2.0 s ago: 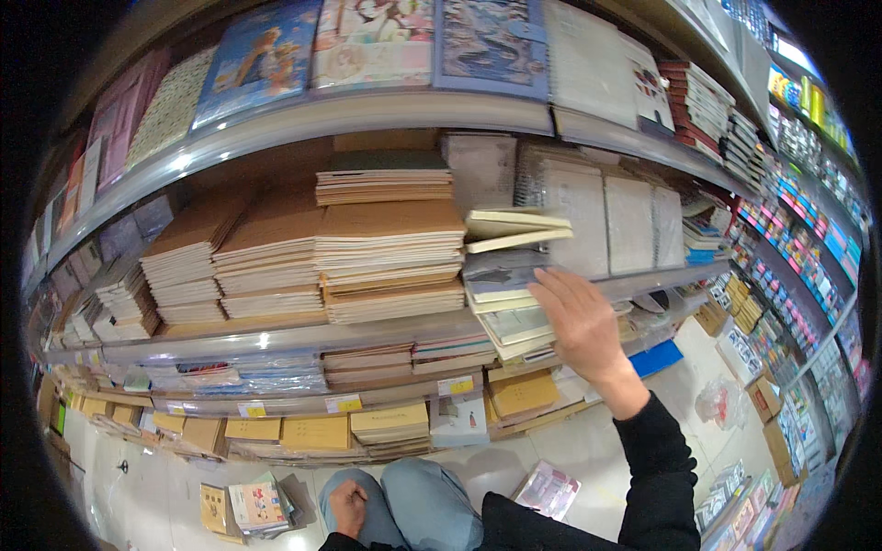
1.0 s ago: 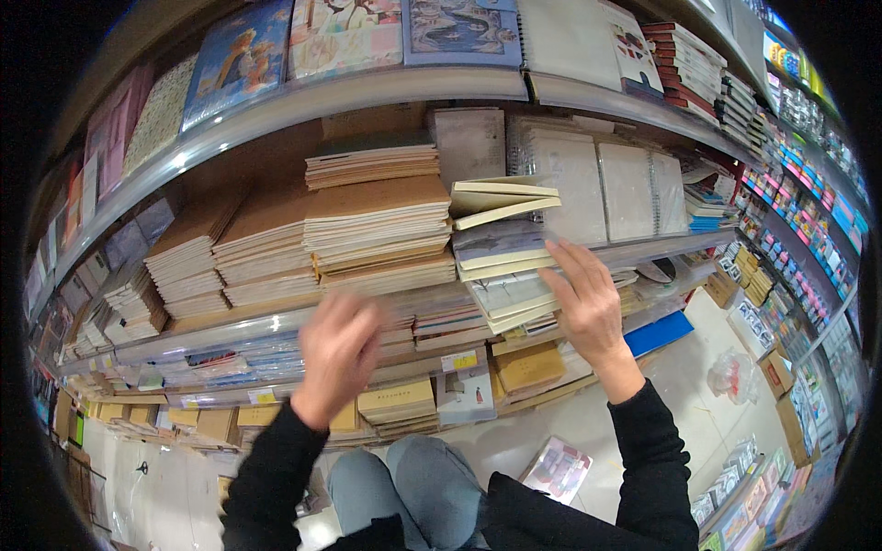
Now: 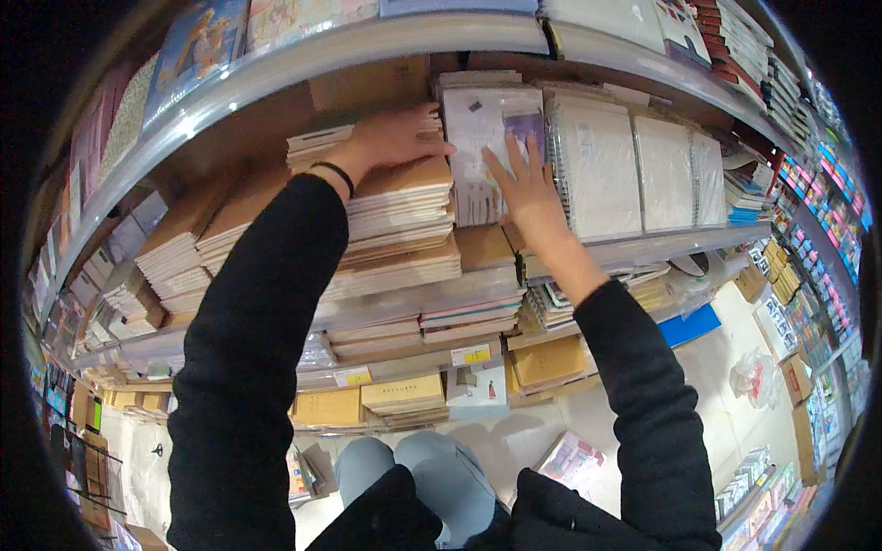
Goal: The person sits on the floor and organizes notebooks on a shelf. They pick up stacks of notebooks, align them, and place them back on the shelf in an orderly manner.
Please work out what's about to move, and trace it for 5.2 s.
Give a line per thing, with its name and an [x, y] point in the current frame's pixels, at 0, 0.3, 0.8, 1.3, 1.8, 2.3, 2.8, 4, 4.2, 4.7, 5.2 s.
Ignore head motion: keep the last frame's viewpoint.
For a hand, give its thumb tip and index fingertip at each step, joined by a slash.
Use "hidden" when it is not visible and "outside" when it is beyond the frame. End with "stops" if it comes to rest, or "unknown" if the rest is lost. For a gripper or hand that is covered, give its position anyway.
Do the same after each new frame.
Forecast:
stack of white and purple notebooks: [489, 149] [487, 144] [488, 179] [497, 172] [497, 172] [497, 172] [497, 172] [497, 172] [469, 108] [479, 125] [539, 228]
stack of pale blue illustrated notebooks: [477, 388] [477, 388] [477, 388] [477, 388] [474, 389] [567, 443] [606, 241] [511, 160] [508, 169] [500, 179] [528, 343]
left hand: [454, 152]/[432, 103] [434, 148]/[423, 104] [295, 368]/[303, 351] [359, 463]/[368, 455] [392, 455]/[399, 447] [530, 452]/[512, 433] [546, 279]/[513, 212] [455, 206]/[420, 181] [454, 205]/[421, 182] [523, 256]/[545, 239] [477, 266]/[540, 261]
right hand: [505, 201]/[487, 148] [513, 192]/[484, 142] [515, 163]/[480, 125] [557, 273]/[561, 267] [500, 386]/[502, 391] [624, 474]/[617, 448] [594, 280]/[603, 254] [506, 138]/[494, 84] [516, 156]/[498, 89] [520, 179]/[505, 97] [581, 305]/[566, 284]

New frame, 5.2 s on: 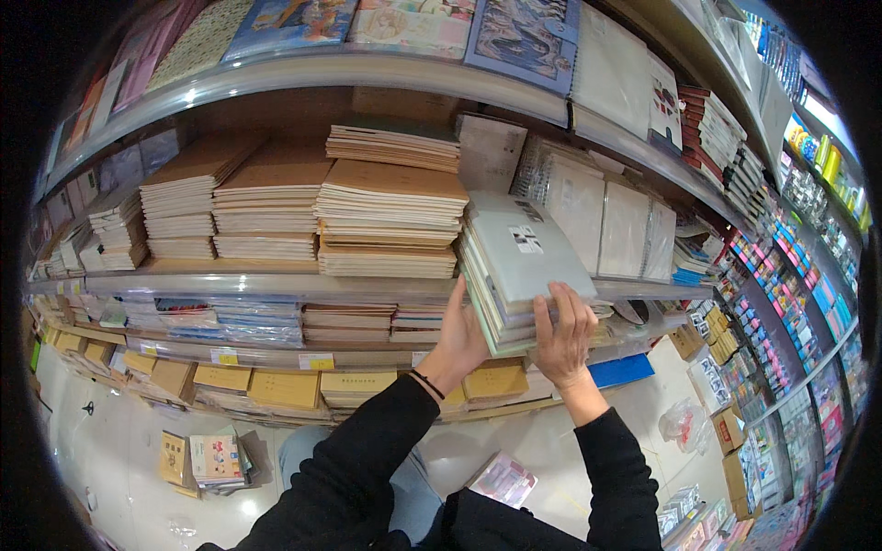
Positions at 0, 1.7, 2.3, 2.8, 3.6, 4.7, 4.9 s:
stack of cartoon-cover English exercise books: [218, 459] [218, 459] [218, 459] [232, 464] [249, 470] stops
left hand: [462, 274]/[512, 280] [257, 483]/[258, 470] [225, 478]/[248, 485] [225, 475]/[241, 480] [236, 483]/[249, 486] [239, 471]/[237, 472] [247, 475]/[238, 473]
right hand: [543, 316]/[536, 296] [512, 230]/[524, 201] [216, 447]/[213, 428] [224, 446]/[243, 443] [246, 448]/[257, 448] [242, 465]/[252, 452] [245, 467]/[251, 458]

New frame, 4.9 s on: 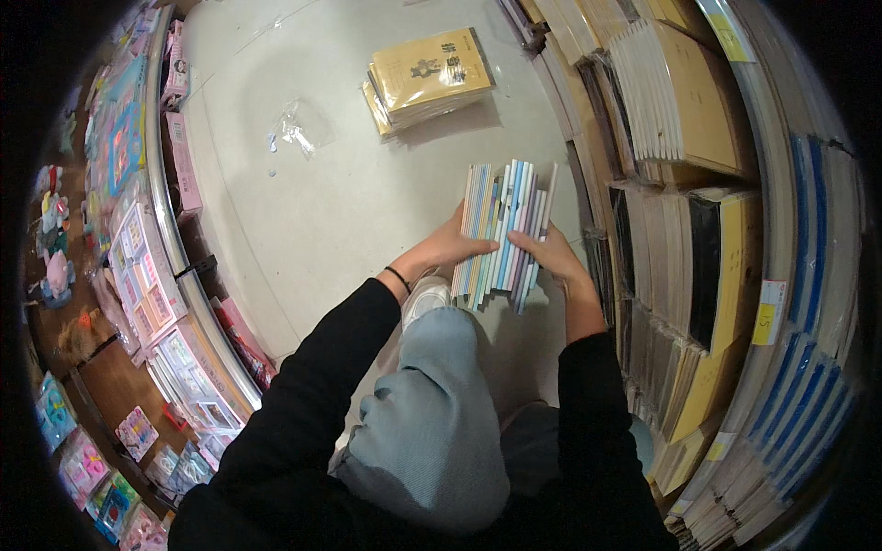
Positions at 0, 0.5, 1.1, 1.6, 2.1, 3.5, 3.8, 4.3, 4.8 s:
stack of cartoon-cover English exercise books: [503, 233] [500, 233] [502, 235] [510, 229] [519, 234] [513, 234] [519, 215] [505, 241] [506, 241]
left hand: [497, 245]/[481, 199] [495, 249]/[478, 201] [487, 248]/[478, 214] [498, 241]/[474, 191] [482, 275]/[473, 205] [476, 219]/[500, 191] [469, 227]/[502, 175] [471, 228]/[475, 224] [474, 221]/[475, 216]
right hand: [510, 233]/[520, 215] [504, 240]/[516, 218] [496, 236]/[563, 203] [499, 228]/[566, 197] [490, 278]/[548, 258] [503, 279]/[516, 257] [511, 264]/[519, 243] [515, 245]/[514, 241] [526, 253]/[517, 245]

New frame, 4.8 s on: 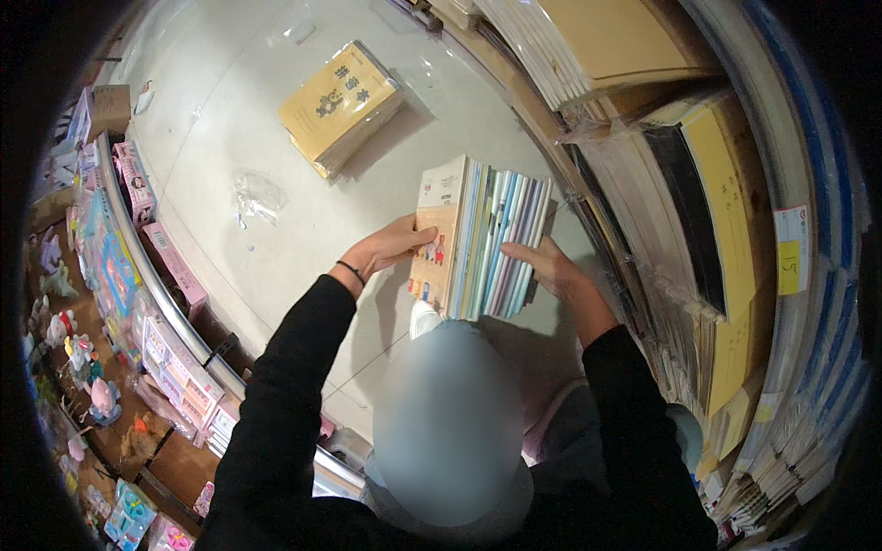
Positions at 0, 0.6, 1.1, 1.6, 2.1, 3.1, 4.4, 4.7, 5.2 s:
stack of cartoon-cover English exercise books: [478, 240] hidden outside outside hidden hidden hidden hidden hidden
right hand: [502, 245]/[497, 236] outside/[383, 550] outside outside unknown

